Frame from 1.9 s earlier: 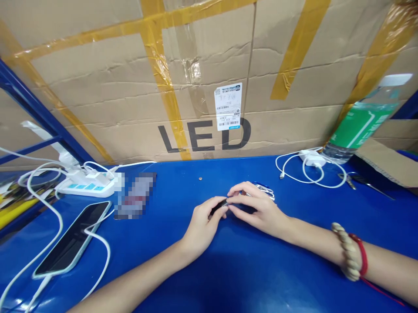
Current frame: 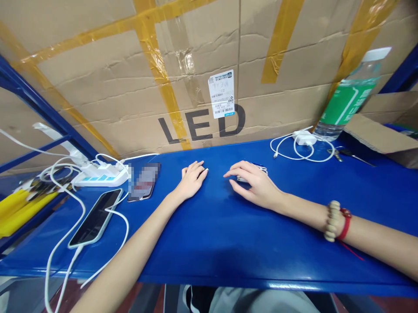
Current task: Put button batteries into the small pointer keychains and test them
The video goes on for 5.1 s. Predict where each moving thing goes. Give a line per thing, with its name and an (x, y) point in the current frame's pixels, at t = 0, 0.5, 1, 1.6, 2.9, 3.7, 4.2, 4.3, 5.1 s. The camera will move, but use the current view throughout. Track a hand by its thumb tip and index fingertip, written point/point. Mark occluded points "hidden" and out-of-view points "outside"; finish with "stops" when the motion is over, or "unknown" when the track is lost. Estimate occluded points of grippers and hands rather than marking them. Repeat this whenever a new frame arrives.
black pointer keychain barrel: hidden hidden (219, 176) (213, 178) (214, 173) (218, 182) stops
small silver button battery: (204, 164) (209, 165) (221, 171) (218, 171) hidden hidden hidden hidden hidden
small silver button battery: hidden hidden hidden hidden hidden (231, 187) (232, 178) (231, 180) (227, 182)
left hand: (206, 171)/(208, 174) (209, 168)/(213, 170) (221, 173)/(224, 187) (221, 177)/(222, 176) (219, 174)/(222, 175) (226, 183)/(225, 180) (227, 186)/(229, 182) stops
right hand: (232, 181)/(224, 178) (233, 179)/(227, 178) (232, 181)/(228, 179) (233, 194)/(234, 185) (231, 200)/(228, 190) (232, 188)/(230, 188) (236, 180)/(233, 178) (235, 182)/(232, 182) (233, 187)/(228, 185)

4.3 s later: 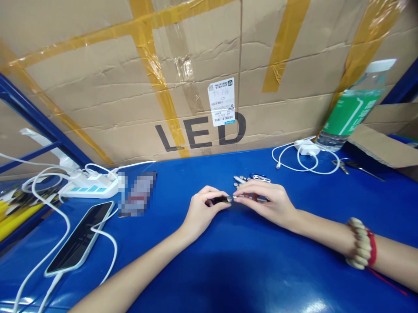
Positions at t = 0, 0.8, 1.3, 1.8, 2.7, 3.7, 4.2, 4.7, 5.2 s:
black pointer keychain barrel: (220, 200) (220, 201) (217, 193) (215, 193) (219, 198) (218, 192) (217, 195) (216, 194) (204, 184)
left hand: (230, 203)/(232, 199) (231, 202)/(233, 197) (225, 192)/(227, 194) (225, 192)/(227, 193) (228, 200)/(230, 195) (225, 192)/(228, 196) (225, 192)/(230, 198) (225, 191)/(229, 200) (214, 181)/(215, 185)
right hand: (239, 199)/(235, 199) (236, 204)/(230, 202) (236, 198)/(234, 189) (237, 196)/(233, 192) (235, 197)/(232, 196) (240, 183)/(239, 180) (242, 191)/(242, 191) (231, 186)/(228, 183) (203, 181)/(204, 181)

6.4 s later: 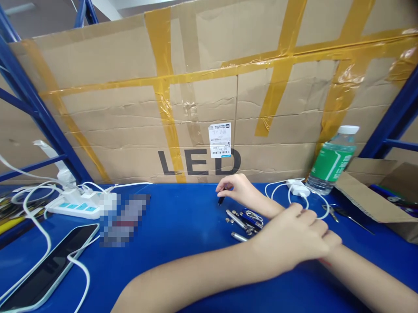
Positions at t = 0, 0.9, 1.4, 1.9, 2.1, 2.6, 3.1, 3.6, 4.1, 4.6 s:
black pointer keychain barrel: (221, 198) (221, 202) (220, 203) (214, 209) (209, 212) (214, 233) (219, 236) (218, 234) (220, 233) (227, 245)
silver keychain end cap: hidden hidden hidden hidden (208, 205) (232, 214) (227, 235) (227, 236) (228, 231) (236, 244)

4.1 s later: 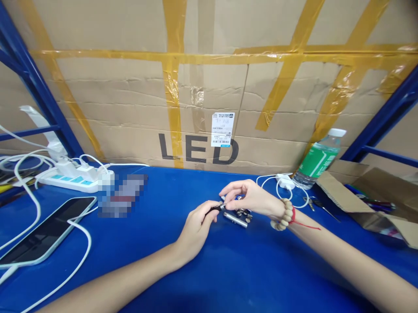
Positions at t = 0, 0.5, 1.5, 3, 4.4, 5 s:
black pointer keychain barrel: (216, 209) (222, 219) (217, 218) (214, 214) (211, 216) (218, 217)
silver keychain end cap: (223, 207) (230, 217) (229, 215) (222, 210) (221, 211) (225, 215)
left hand: (216, 209)/(223, 212) (222, 218)/(230, 224) (223, 219)/(230, 211) (220, 214)/(227, 215) (218, 214)/(218, 220) (219, 217)/(229, 214)
right hand: (223, 208)/(218, 198) (229, 220)/(234, 223) (229, 218)/(233, 218) (226, 212)/(223, 210) (221, 210)/(226, 214) (221, 214)/(233, 219)

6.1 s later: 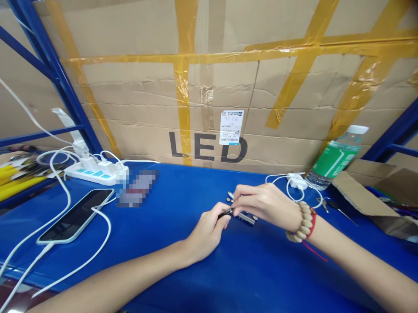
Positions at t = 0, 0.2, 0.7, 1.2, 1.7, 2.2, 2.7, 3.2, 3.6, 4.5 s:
black pointer keychain barrel: (224, 214) (226, 217) (223, 217) (222, 210) (222, 206) (226, 213) (227, 217) (225, 212) (221, 206) (221, 205)
silver keychain end cap: (232, 210) (235, 216) (232, 214) (230, 207) (230, 203) (234, 210) (235, 215) (233, 211) (229, 204) (229, 202)
left hand: (227, 213)/(230, 223) (229, 218)/(235, 223) (229, 216)/(229, 223) (228, 209)/(234, 212) (226, 207)/(230, 214) (230, 213)/(235, 221) (229, 218)/(232, 227) (225, 212)/(230, 217) (225, 207)/(231, 204) (224, 204)/(232, 207)
right hand: (233, 208)/(235, 212) (232, 217)/(239, 216) (233, 214)/(241, 218) (229, 207)/(243, 214) (232, 204)/(229, 202) (239, 211)/(235, 210) (232, 216)/(239, 216) (230, 212)/(239, 216) (229, 204)/(238, 211) (230, 201)/(231, 200)

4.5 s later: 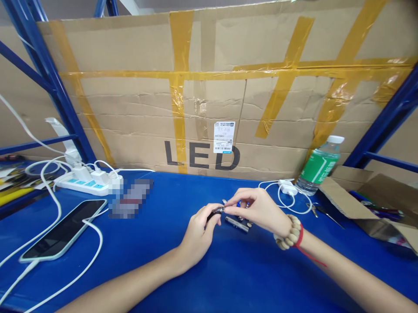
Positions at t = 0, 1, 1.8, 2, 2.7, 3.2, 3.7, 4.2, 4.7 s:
black pointer keychain barrel: (215, 213) (216, 219) (215, 218) (215, 219) stops
silver keychain end cap: (223, 210) (226, 216) (223, 212) (225, 216) (225, 220) (223, 220) stops
left hand: (218, 212)/(225, 215) (220, 218)/(222, 226) (222, 217)/(228, 216) (223, 217)/(228, 223) (222, 221)/(220, 230) (222, 221)/(222, 228) (223, 218)/(230, 216) (224, 218)/(233, 217) (224, 217)/(228, 227)
right hand: (224, 209)/(224, 208) (224, 218)/(227, 216) (223, 215)/(229, 218) (225, 219)/(230, 218) (222, 224)/(231, 225) (221, 223)/(232, 226) (221, 221)/(232, 223) stops

